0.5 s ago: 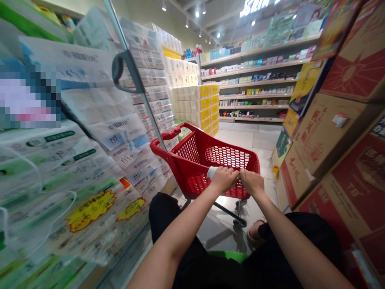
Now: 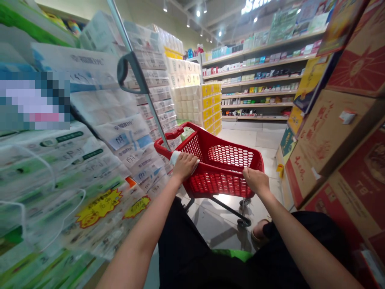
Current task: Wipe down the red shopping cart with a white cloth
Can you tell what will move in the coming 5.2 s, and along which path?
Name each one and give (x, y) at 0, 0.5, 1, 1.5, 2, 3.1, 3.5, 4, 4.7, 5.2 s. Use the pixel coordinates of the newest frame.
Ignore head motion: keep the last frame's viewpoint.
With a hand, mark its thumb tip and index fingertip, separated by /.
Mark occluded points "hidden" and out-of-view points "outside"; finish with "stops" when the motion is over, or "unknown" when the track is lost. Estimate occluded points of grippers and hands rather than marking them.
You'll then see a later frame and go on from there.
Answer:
white cloth: (180, 160) (220, 175) (197, 167) (204, 168) (204, 169) (187, 166) (215, 177) (219, 181) (241, 187) (229, 184)
left hand: (198, 163)/(198, 162) (229, 177)/(233, 172) (216, 168)/(215, 167) (213, 171)/(218, 165) (222, 171)/(220, 169) (204, 167)/(205, 165) (234, 186)/(238, 175) (213, 171)/(210, 170) (216, 173)/(211, 173) (211, 170)/(211, 172)
right hand: (246, 169)/(247, 176) (247, 171)/(247, 177) (245, 172)/(244, 175) (250, 170)/(250, 175) (241, 169)/(242, 173) (231, 175)/(233, 179) (231, 175)/(232, 172) (223, 172)/(221, 167) (240, 182)/(247, 184) (228, 180)/(232, 179)

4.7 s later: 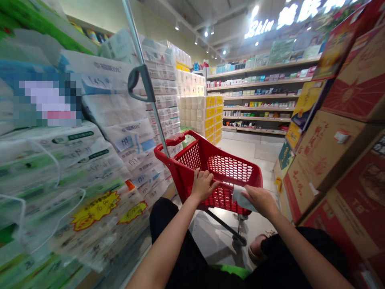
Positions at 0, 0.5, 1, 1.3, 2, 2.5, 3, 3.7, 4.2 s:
red shopping cart: (210, 174) (210, 174) (210, 172) (210, 172) (215, 172) (222, 169) (225, 168) (222, 172) (219, 170)
white cloth: (242, 197) (231, 193) (238, 197) (233, 200) (250, 191) (240, 191) (247, 192) (226, 200) (236, 176)
left hand: (219, 181)/(214, 181) (214, 179)/(213, 180) (214, 178)/(212, 178) (222, 184)/(224, 184) (223, 185)/(222, 188) (236, 204)/(233, 195) (227, 199)/(224, 194) (222, 205)/(219, 200) (220, 200)/(214, 196)
right hand: (242, 192)/(248, 195) (231, 189)/(234, 189) (240, 194)/(244, 196) (234, 196)/(238, 200) (255, 188)/(254, 189) (242, 189)/(242, 190) (248, 190)/(247, 189) (228, 198)/(230, 197) (239, 175)/(237, 173)

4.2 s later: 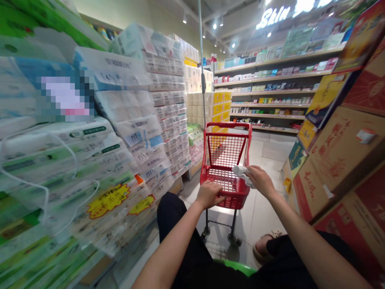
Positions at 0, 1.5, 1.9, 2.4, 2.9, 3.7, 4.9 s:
red shopping cart: (226, 168) (234, 166) (241, 168) (246, 167) stops
white cloth: (243, 174) (227, 186) (247, 172) (231, 178) (255, 169) (261, 170) (248, 175)
left hand: (226, 198)/(220, 194) (230, 198)/(225, 193) (227, 195)/(218, 192) (227, 189)/(222, 185) (220, 187)/(214, 184) stops
right hand: (247, 174)/(245, 171) (231, 186)/(229, 182) (249, 174)/(249, 170) (235, 178)/(234, 174) (258, 172)/(256, 166) (265, 172)/(262, 164) (252, 180)/(248, 170)

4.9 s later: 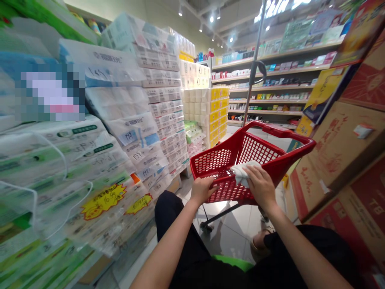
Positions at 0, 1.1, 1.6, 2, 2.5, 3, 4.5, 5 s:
red shopping cart: (244, 165) (241, 163) (240, 163) (240, 165) (238, 164) (240, 165) (238, 166) (233, 167)
white cloth: (244, 173) (221, 182) (219, 183) (217, 187) (208, 190) (220, 190) (214, 190) (223, 197)
left hand: (216, 187)/(212, 185) (214, 179)/(213, 176) (227, 179)/(229, 171) (220, 185)/(219, 181) (220, 184)/(218, 183) (224, 187)/(224, 182) (221, 192)/(221, 185) (228, 200)/(228, 191)
right hand: (248, 177)/(244, 168) (233, 177)/(227, 168) (234, 175)/(233, 175) (238, 179)/(233, 175) (236, 179)/(231, 176) (243, 179)/(236, 174) (227, 189)/(232, 193) (237, 194)/(241, 199)

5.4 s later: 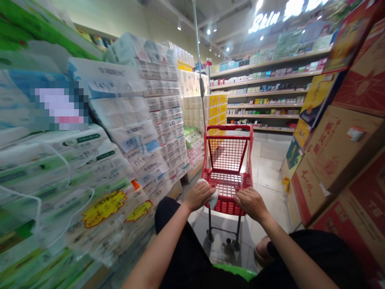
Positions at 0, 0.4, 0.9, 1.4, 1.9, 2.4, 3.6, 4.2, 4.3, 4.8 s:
white cloth: (209, 194) (213, 196) (224, 201) (207, 196) (217, 202) (206, 193) (218, 190) (213, 176) (211, 173) (222, 194)
left hand: (214, 199)/(216, 191) (225, 198)/(223, 192) (232, 203)/(232, 195) (220, 200)/(219, 192) (227, 204)/(224, 196) (213, 196)/(214, 192) (225, 195)/(227, 193) (216, 180)/(220, 178) (214, 175)/(218, 174) (227, 202)/(229, 195)
right hand: (235, 196)/(239, 201) (237, 192)/(238, 197) (238, 192)/(241, 199) (233, 193)/(236, 200) (230, 196)/(233, 201) (231, 194)/(234, 200) (241, 193)/(243, 200) (243, 193)/(245, 201) (242, 192)/(244, 200) (238, 191)/(241, 199)

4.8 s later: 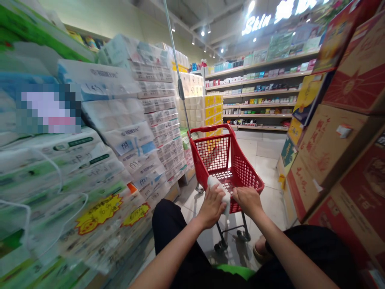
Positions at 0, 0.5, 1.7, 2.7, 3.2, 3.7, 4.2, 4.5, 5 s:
white cloth: (219, 193) (210, 183) (210, 196) (212, 195) (219, 197) (232, 197) (230, 190) (230, 195) (227, 178)
left hand: (224, 201)/(226, 195) (213, 186)/(216, 184) (223, 197)/(225, 193) (214, 188)/(214, 182) (220, 202)/(216, 196) (219, 203)/(212, 197) (216, 198)/(210, 195) (215, 199)/(209, 197) (203, 185)/(201, 193)
right hand: (235, 190)/(237, 198) (228, 190)/(230, 195) (228, 195)/(228, 198) (219, 197)/(219, 194) (221, 198)/(223, 194) (236, 198)/(231, 192) (234, 190)/(231, 185) (234, 196)/(230, 192) (230, 178)/(230, 178)

